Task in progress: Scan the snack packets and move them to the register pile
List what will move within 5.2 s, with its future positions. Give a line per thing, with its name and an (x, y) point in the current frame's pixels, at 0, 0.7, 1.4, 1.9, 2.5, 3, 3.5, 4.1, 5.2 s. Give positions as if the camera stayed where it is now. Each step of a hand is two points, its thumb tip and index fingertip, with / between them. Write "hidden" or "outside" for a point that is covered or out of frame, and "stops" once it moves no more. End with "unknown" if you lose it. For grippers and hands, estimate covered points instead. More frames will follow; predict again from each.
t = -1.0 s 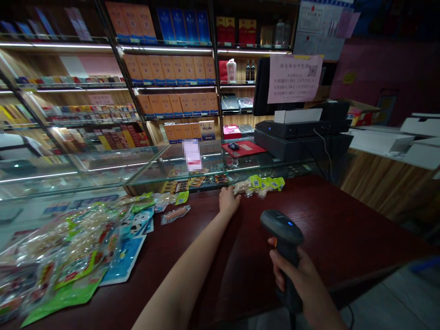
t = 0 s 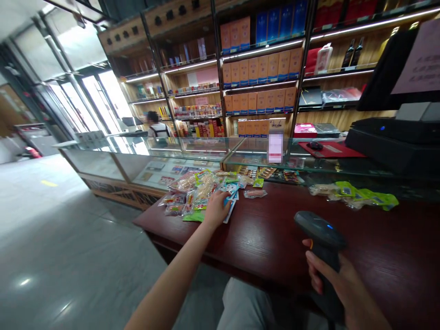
black handheld barcode scanner: (324, 251) (329, 252) (338, 253) (338, 251) (339, 245) (328, 242) (329, 237) (326, 239) (385, 260)
clear snack packet with green top: (203, 191) (209, 186) (214, 181) (252, 187) (283, 195) (282, 186) (287, 188) (286, 189) (299, 190)
left hand: (230, 201)/(232, 197) (218, 192)/(210, 190) (214, 188)/(216, 189) (245, 175)/(245, 182) (280, 193)/(272, 190) (279, 192)/(269, 188) (288, 199)/(275, 198) (288, 199)/(277, 198) (293, 192)/(288, 192)
right hand: (304, 250)/(303, 242) (310, 250)/(308, 243) (319, 252)/(315, 246) (318, 248)/(315, 245) (322, 243)/(318, 240) (311, 240)/(310, 233) (310, 233)/(309, 230) (308, 233)/(307, 234) (363, 251)/(352, 245)

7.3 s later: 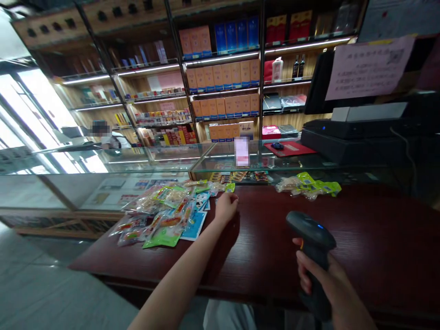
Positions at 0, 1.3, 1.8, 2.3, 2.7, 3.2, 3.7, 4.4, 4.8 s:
black handheld barcode scanner: (314, 249) (307, 238) (310, 241) (311, 247) (305, 248) (306, 249) (324, 252) (346, 250) (343, 244)
clear snack packet with green top: (223, 188) (227, 187) (234, 174) (262, 199) (263, 200) (263, 200) (262, 198) (303, 175) (325, 180)
left hand: (237, 200)/(238, 200) (225, 192)/(230, 181) (234, 179)/(230, 172) (268, 208)/(261, 199) (267, 209)/(262, 199) (268, 209)/(262, 198) (268, 207)/(259, 199) (306, 175)/(294, 173) (331, 176)/(315, 170)
right hand: (295, 249)/(295, 241) (291, 236)/(292, 234) (293, 241)/(293, 235) (291, 248)/(295, 251) (286, 247)/(289, 246) (287, 247)/(288, 242) (306, 248)/(304, 242) (333, 246)/(323, 244) (334, 241)/(320, 244)

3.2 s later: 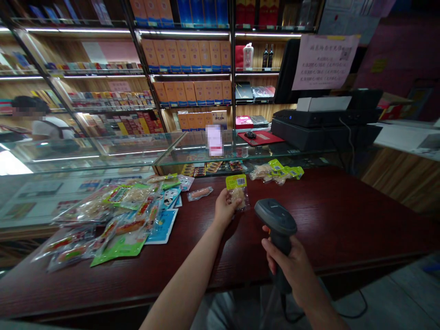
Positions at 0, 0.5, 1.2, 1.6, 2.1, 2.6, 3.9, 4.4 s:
black handheld barcode scanner: (279, 235) (294, 234) (311, 228) (308, 223) (315, 225) (337, 227) (273, 243) (273, 242)
clear snack packet with green top: (238, 192) (237, 189) (273, 163) (292, 167) (294, 166) (297, 171) stops
left hand: (242, 200)/(236, 190) (242, 198)/(234, 191) (276, 163)/(266, 163) (296, 164)/(284, 159) (293, 166)/(294, 167) (291, 172)/(291, 174) (164, 191)/(167, 188) (140, 203)/(145, 200)
right hand: (262, 237)/(263, 230) (279, 234)/(276, 228) (301, 227)/(292, 226) (302, 222)/(290, 226) (307, 222)/(294, 225) (324, 221)/(313, 223) (256, 247)/(259, 239) (255, 248)/(260, 238)

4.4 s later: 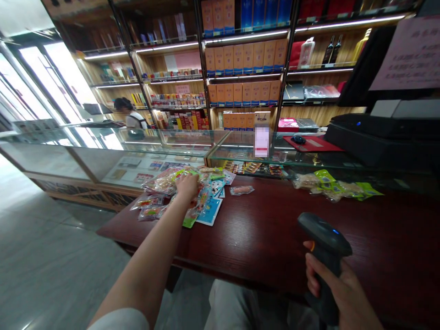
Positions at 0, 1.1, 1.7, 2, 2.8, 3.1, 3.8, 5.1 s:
black handheld barcode scanner: (327, 255) (346, 256) (344, 255) (338, 255) (340, 254) (339, 255) (351, 260) (372, 253)
clear snack packet with green top: (187, 180) (285, 205) (287, 201) (285, 193) (295, 198) (295, 198) (292, 198) (335, 171)
left hand: (195, 183)/(198, 182) (275, 206)/(283, 202) (287, 212)/(275, 197) (284, 203)/(274, 185) (290, 202)/(287, 200) (291, 204)/(288, 200) (285, 198)/(280, 197) (340, 173)/(344, 171)
right hand: (305, 254)/(307, 246) (325, 251)/(321, 245) (324, 250)/(320, 245) (320, 251)/(315, 245) (320, 249)/(317, 243) (319, 249)/(317, 248) (331, 253)/(326, 246) (362, 248)/(342, 248)

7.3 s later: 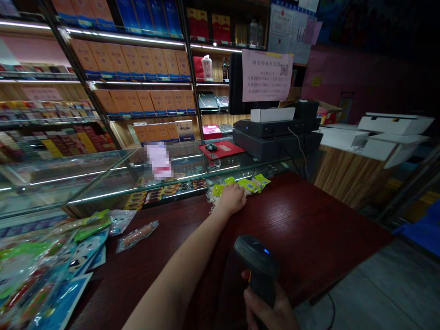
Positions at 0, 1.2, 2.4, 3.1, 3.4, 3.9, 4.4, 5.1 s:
black handheld barcode scanner: (261, 276) (261, 282) outside (207, 320) (209, 324) (219, 322) (212, 318) (216, 318)
clear snack packet with green top: (230, 188) (225, 196) (229, 205) stops
clear snack packet with green top: (89, 220) (89, 220) (89, 220) (81, 227) (115, 214) (170, 241) (181, 242) (185, 241)
left hand: (246, 199)/(242, 194) (233, 213)/(231, 201) (102, 266)/(110, 252) (74, 230)/(85, 227) (92, 225)/(106, 218) (154, 231)/(163, 238) (169, 240)/(182, 232) (172, 243)/(183, 234)
right hand: (248, 285)/(242, 276) (245, 290)/(245, 276) outside outside/(189, 323) outside/(194, 315) outside/(203, 312) outside/(199, 309) outside/(201, 310)

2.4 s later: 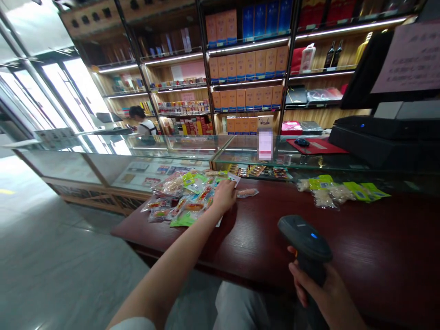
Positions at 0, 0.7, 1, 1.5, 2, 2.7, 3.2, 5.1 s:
black handheld barcode scanner: (309, 258) (322, 248) (326, 250) (336, 253) (332, 248) (335, 249) (356, 253) (367, 251)
clear snack packet with green top: (217, 174) (216, 169) (237, 167) (268, 197) (282, 200) (284, 200) (276, 200) (315, 177)
left hand: (236, 191)/(238, 186) (219, 168)/(220, 170) (234, 167)/(237, 167) (266, 184)/(269, 191) (283, 192)/(287, 192) (286, 194)/(287, 194) (287, 202)/(280, 194) (334, 180)/(332, 176)
right hand: (287, 262)/(288, 251) (302, 250)/(299, 246) (306, 249)/(304, 243) (317, 249)/(313, 245) (313, 244)/(311, 241) (315, 244)/(314, 242) (336, 247)/(331, 244) (359, 247)/(340, 247)

